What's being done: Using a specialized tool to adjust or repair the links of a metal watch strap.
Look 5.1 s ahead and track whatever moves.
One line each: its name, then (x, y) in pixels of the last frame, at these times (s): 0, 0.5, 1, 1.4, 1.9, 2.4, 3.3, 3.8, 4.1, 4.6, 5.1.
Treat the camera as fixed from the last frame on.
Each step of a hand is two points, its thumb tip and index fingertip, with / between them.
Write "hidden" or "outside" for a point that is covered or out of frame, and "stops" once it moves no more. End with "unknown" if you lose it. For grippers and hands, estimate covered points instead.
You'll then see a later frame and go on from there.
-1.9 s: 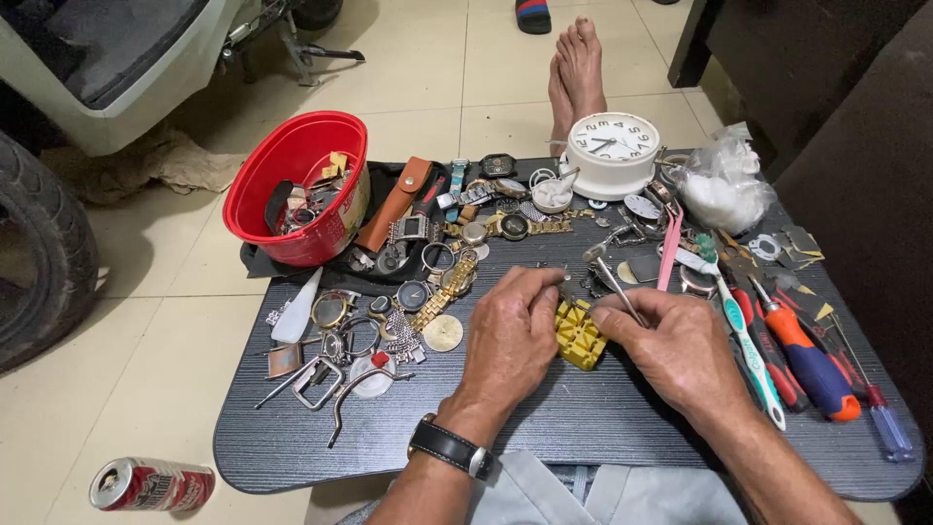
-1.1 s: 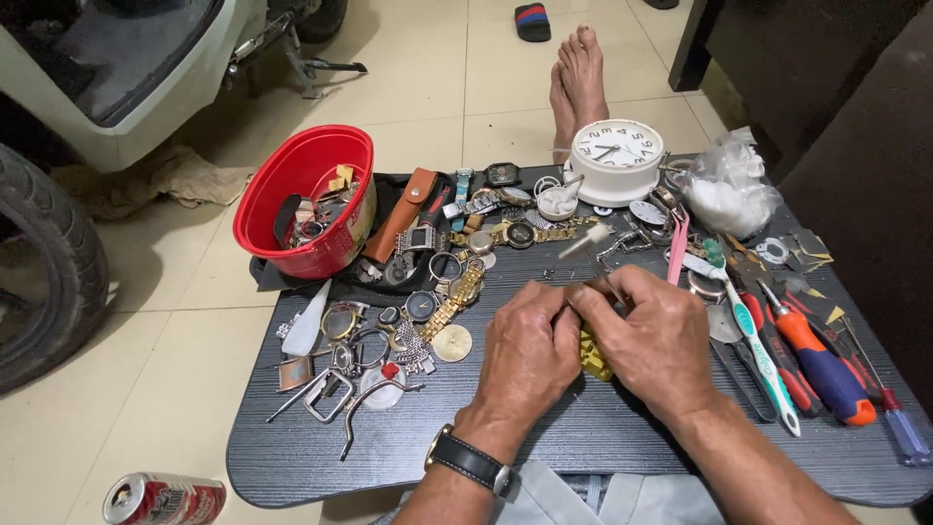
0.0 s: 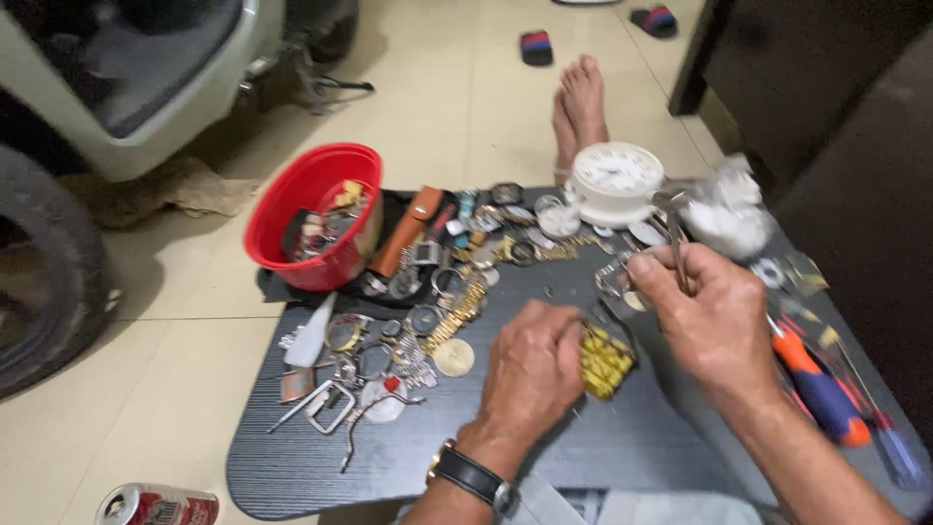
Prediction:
small watchmaker's hammer: (678, 255) (667, 289) (661, 293) (655, 292) (650, 293) (649, 291) (648, 293) (647, 293) (650, 293) (616, 285) (612, 282)
silver watch with metal link strap: (614, 325) (601, 319) (596, 330) (593, 328) (592, 328) (592, 327) (590, 325) (589, 326) (589, 324) hidden hidden
right hand: (641, 268)/(636, 271) (621, 291)/(629, 290) (622, 293)/(620, 300) (615, 297)/(615, 302) (611, 300)/(615, 305) (610, 300)/(612, 306) (608, 301)/(612, 308) (606, 300)/(613, 308) (608, 301)/(615, 310) (592, 304)/(601, 311) (580, 303)/(595, 314)

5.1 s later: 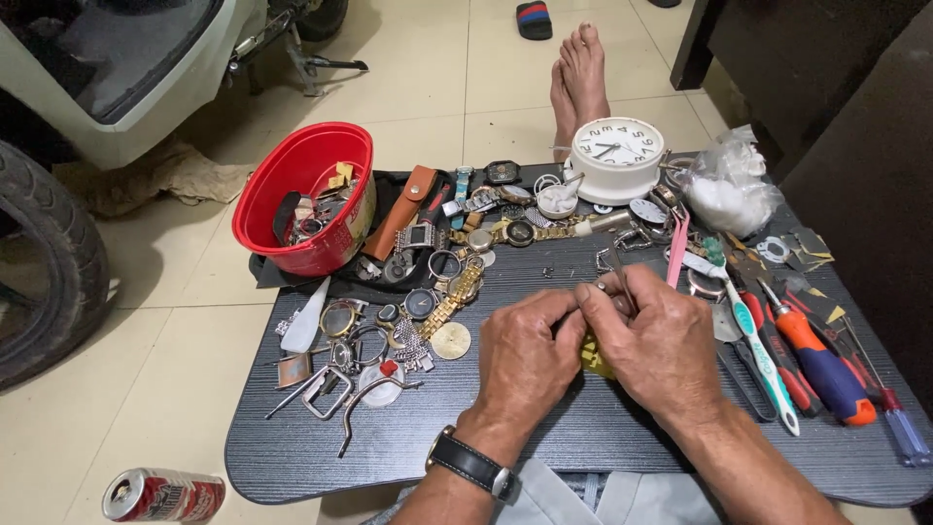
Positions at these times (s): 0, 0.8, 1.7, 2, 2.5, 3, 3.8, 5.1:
small watchmaker's hammer: (617, 267) (654, 298) (667, 278) (659, 288) (646, 290) (642, 294) (645, 293) (639, 300)
thin metal pin punch: hidden (546, 271) hidden hidden (564, 277) hidden hidden hidden
left hand: (576, 313)/(590, 315) (555, 297)/(556, 297) (595, 322)/(594, 306) (549, 308)/(561, 296) (552, 287)/(569, 269) (581, 314)/(577, 262) (570, 300)/(574, 268) (550, 322)/(558, 309)
right hand: (583, 288)/(598, 299) (631, 322)/(641, 306) (637, 305)/(629, 306) (627, 314)/(622, 325) (619, 326)/(615, 315) (612, 326)/(618, 303) (613, 317)/(623, 302) (618, 332)/(618, 322)

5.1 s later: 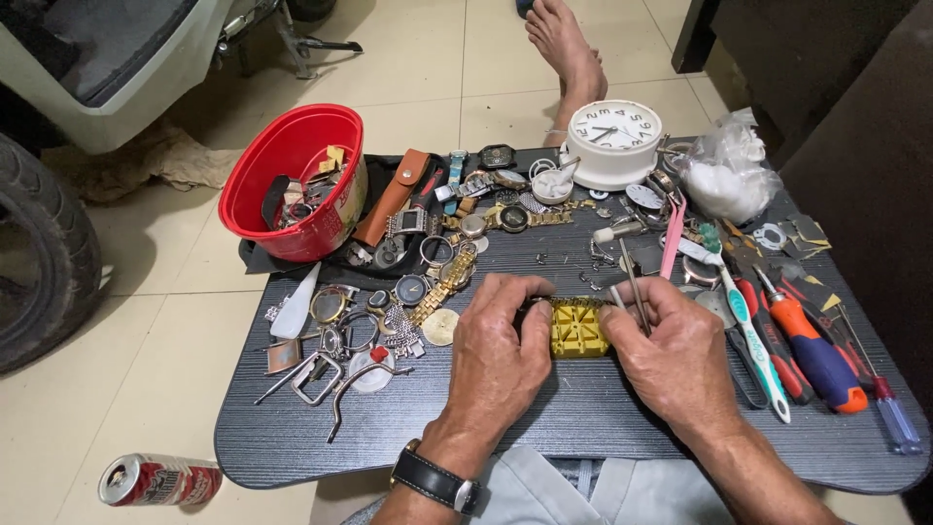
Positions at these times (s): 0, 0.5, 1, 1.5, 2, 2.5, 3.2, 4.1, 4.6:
small watchmaker's hammer: (633, 286) (638, 279) (618, 281) (626, 280) (628, 281) (630, 281) (647, 272) (636, 289) (666, 276)
left hand: (541, 308)/(549, 295) (536, 313)/(542, 299) (541, 310)/(547, 302) (539, 312)/(548, 293) (541, 316)/(551, 295) (538, 311)/(544, 284) (538, 312)/(544, 275) (618, 311)/(605, 321) (536, 282)/(528, 276)
right hand: (611, 318)/(611, 308) (616, 306)/(615, 304) (608, 309)/(605, 291) (618, 311)/(620, 307) (619, 309)/(615, 290) (619, 309)/(614, 289) (624, 299)/(643, 293) (610, 325)/(647, 249) (607, 304)/(634, 299)

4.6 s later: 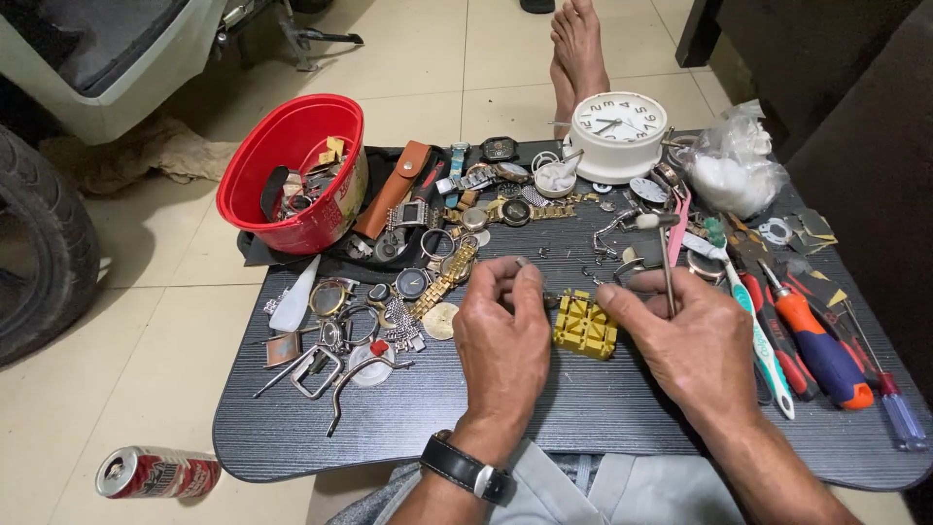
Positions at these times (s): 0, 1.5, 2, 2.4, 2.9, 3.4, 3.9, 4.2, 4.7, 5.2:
small watchmaker's hammer: (666, 271) (651, 274) (652, 275) (653, 273) (655, 273) (652, 273) (644, 275) stops
thin metal pin punch: (520, 264) (540, 270) (540, 271) (541, 268) (532, 269) (524, 270) (528, 273) (512, 265) hidden hidden
left hand: (535, 277)/(527, 271) (545, 281)/(548, 273) (551, 286)/(546, 275) (553, 283)/(547, 276) (537, 281)/(537, 271) (528, 282)/(532, 271) (529, 286)/(535, 272) (523, 288)/(543, 272) (545, 303)/(559, 311) (540, 302)/(554, 312)
right hand: (606, 300)/(633, 294) (613, 310)/(621, 304) (611, 307)/(622, 312) (612, 306)/(625, 309) (617, 306)/(625, 302) (618, 306)/(625, 300) (604, 304)/(620, 301) stops

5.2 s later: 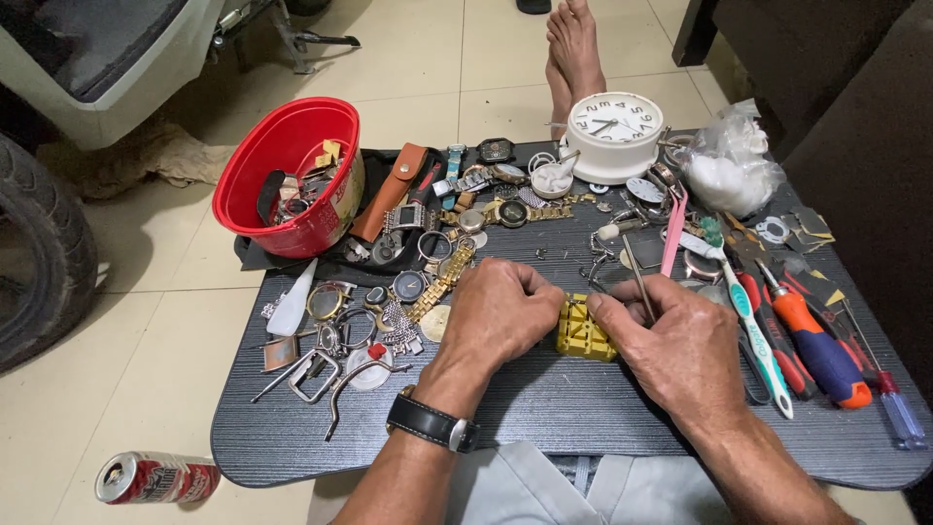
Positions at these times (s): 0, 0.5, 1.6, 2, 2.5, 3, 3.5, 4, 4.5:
left hand: (539, 303)/(553, 312) (554, 296)/(550, 313) (528, 297)/(548, 286) (543, 299)/(546, 306) (541, 296)/(546, 305) (515, 270)/(521, 237) (543, 271)/(551, 267) (542, 277)/(552, 271) (536, 275)/(546, 270)

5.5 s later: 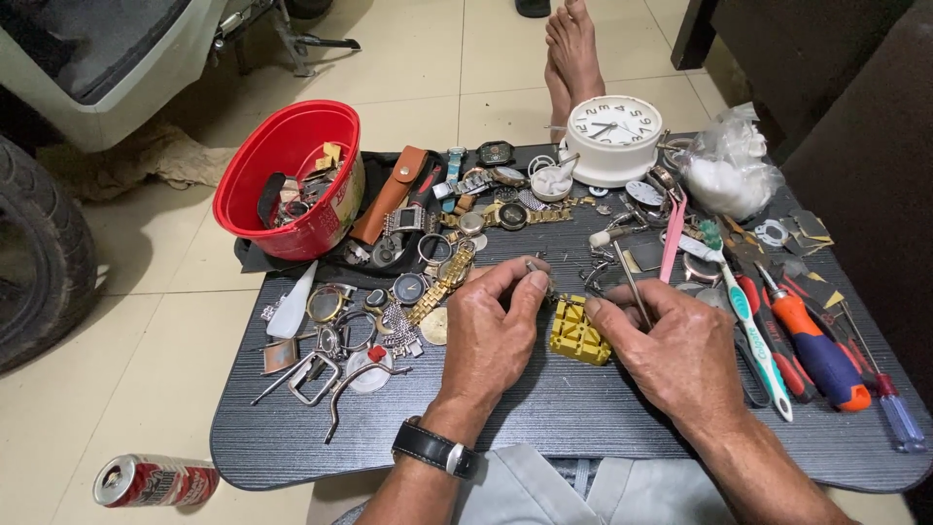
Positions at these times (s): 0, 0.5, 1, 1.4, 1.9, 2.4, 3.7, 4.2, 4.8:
small watchmaker's hammer: (631, 284) (629, 283) (631, 283) (630, 284) (630, 283) (628, 283) (625, 285) (613, 288) (634, 279)
left hand: (539, 280)/(549, 273) (536, 279)/(548, 272) (533, 277)/(544, 269) (537, 278)/(547, 270) (533, 278)/(543, 270) (534, 279)/(545, 272) (537, 298)/(549, 267) (540, 285)/(553, 255) (545, 291)/(547, 253)
right hand: (596, 310)/(612, 305) (600, 309)/(614, 303) (599, 310)/(615, 305) (600, 308)/(615, 306) (597, 309)/(613, 305) (596, 310)/(612, 305) (600, 311)/(612, 298) (598, 310)/(597, 291) (601, 310)/(614, 294)

